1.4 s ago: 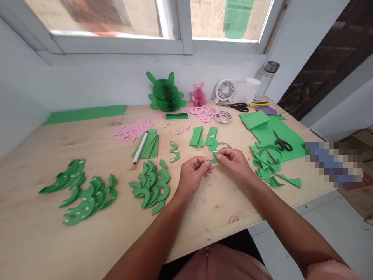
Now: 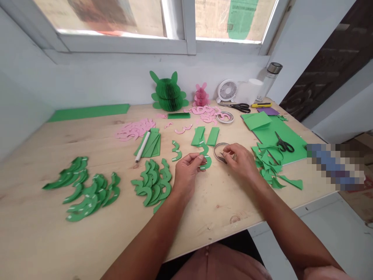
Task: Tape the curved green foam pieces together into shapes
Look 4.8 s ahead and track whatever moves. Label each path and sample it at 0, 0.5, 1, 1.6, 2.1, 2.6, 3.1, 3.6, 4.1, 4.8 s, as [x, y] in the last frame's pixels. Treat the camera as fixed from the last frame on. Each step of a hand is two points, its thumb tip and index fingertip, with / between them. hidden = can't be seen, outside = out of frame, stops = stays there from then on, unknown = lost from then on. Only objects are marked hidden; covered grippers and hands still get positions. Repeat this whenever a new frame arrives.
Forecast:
right hand: [225, 155]/[222, 155] [228, 164]/[229, 158] [221, 162]/[222, 158] [215, 165]/[213, 159] [215, 164]/[213, 160] [215, 163]/[213, 160] [215, 163]/[213, 160] [216, 162]/[215, 157] [224, 158]/[224, 154] [225, 154]/[225, 155]

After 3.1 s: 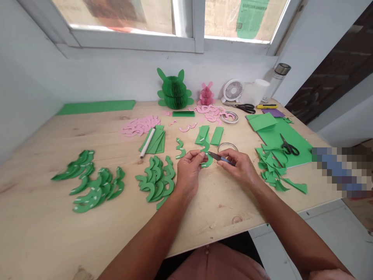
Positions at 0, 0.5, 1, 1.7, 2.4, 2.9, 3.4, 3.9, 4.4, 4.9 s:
curved green foam piece: [206, 152] [206, 152] [207, 153] [212, 157] [212, 156] [211, 154] [207, 155] [180, 150] [87, 191] [89, 195]
blue-handled thread snips: [221, 158] [223, 157] [229, 155] [226, 155] [226, 158] hidden hidden hidden hidden hidden
left hand: [206, 153]/[203, 154] [206, 153]/[203, 154] [205, 153]/[204, 155] [209, 156]/[209, 159] [209, 156]/[209, 161] [208, 154]/[208, 158] [204, 151]/[205, 156] [169, 150]/[171, 156] [96, 192]/[96, 195] [95, 188]/[99, 188]
right hand: [219, 163]/[218, 159] [220, 162]/[219, 157] [228, 158]/[228, 155] [229, 155]/[229, 156] [228, 154]/[227, 155] [225, 154]/[225, 157] [223, 156]/[223, 159] [223, 158]/[222, 160] [219, 162]/[218, 164] [218, 163]/[216, 165]

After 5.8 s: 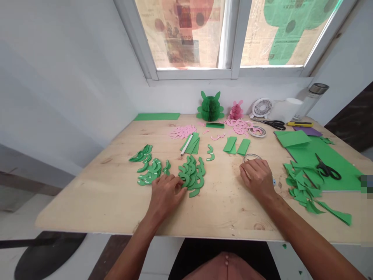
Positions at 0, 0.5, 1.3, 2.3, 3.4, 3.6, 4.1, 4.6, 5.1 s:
curved green foam piece: [198, 187] [202, 183] [234, 165] [236, 170] [237, 171] [236, 171] [233, 171] stops
left hand: [184, 188]/[183, 188] [201, 187]/[200, 187] [231, 177]/[232, 175] [233, 182]/[235, 181] [234, 185]/[236, 181] [235, 183]/[235, 180] [232, 179]/[232, 177] [230, 174]/[230, 176] [230, 172]/[230, 173]
right hand: [242, 168]/[242, 171] [243, 166]/[241, 168] [242, 156]/[239, 159] [240, 159]/[238, 162] [240, 160]/[237, 164] [239, 162]/[236, 166] [235, 168]/[231, 168] [234, 168]/[232, 169] [236, 165]/[232, 168]

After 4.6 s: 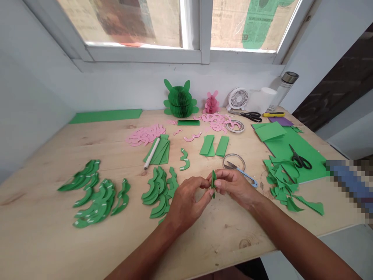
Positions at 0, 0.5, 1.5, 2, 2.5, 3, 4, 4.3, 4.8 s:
curved green foam piece: [213, 184] [214, 185] [212, 188] [209, 188] [210, 192] [211, 194] [211, 197] stops
left hand: [210, 191]/[210, 193] [209, 188]/[209, 189] [212, 188]/[206, 183] [209, 185]/[204, 182] [212, 189]/[208, 184] stops
right hand: [214, 184]/[211, 183] [216, 179]/[212, 182] [218, 179]/[213, 182] [217, 178]/[215, 180] [213, 183]/[214, 185] [212, 182]/[213, 186] [228, 168]/[224, 169] [232, 165]/[228, 165] [270, 164]/[270, 164]

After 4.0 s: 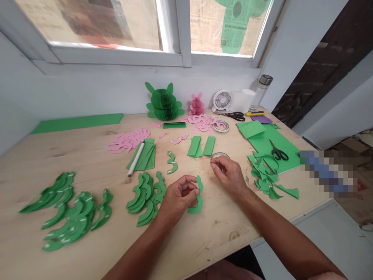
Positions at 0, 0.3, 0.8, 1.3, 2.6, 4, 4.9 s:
curved green foam piece: [199, 195] [198, 196] [197, 198] [195, 197] [190, 199] [188, 192] [195, 192]
left hand: [202, 190]/[196, 183] [201, 190]/[196, 183] [201, 191]/[197, 182] [200, 191]/[196, 183] [198, 193]/[197, 183] [189, 190]/[194, 176] [190, 186]/[194, 181]
right hand: [214, 166]/[210, 167] [217, 163]/[214, 163] [253, 158]/[253, 159] [255, 159]/[256, 163] [203, 154]/[203, 155] [223, 164]/[226, 168] [225, 168]/[226, 169]

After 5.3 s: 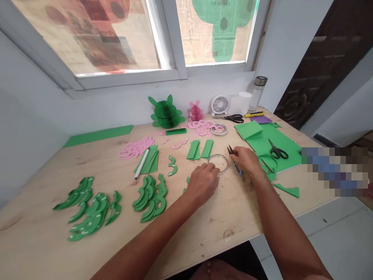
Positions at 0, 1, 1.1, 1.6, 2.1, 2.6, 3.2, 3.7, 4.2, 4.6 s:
blue-handled thread snips: [235, 161] hidden hidden [231, 162] [231, 162] [231, 162] [233, 162] [234, 162] [230, 156] [230, 154]
thin white tape roll: [218, 163] [210, 160] [209, 160] [206, 161] [201, 161] [197, 167] [194, 170] [191, 169] [189, 169] [196, 167]
left hand: [215, 178]/[218, 177] [208, 171]/[210, 173] [208, 171]/[210, 173] [206, 169]/[206, 173] [203, 167]/[203, 173] [201, 168]/[204, 165] [198, 167]/[201, 166] [192, 166]/[195, 164] [192, 165]/[195, 166] [194, 163]/[195, 163]
right hand: [231, 155]/[233, 157] [218, 155]/[216, 156] [217, 156]/[217, 157] [222, 154]/[225, 157] [229, 152]/[231, 153] [225, 147]/[228, 149] [224, 147]/[222, 150] [232, 151]/[233, 149] [233, 159]/[233, 155] [234, 155]/[233, 156]

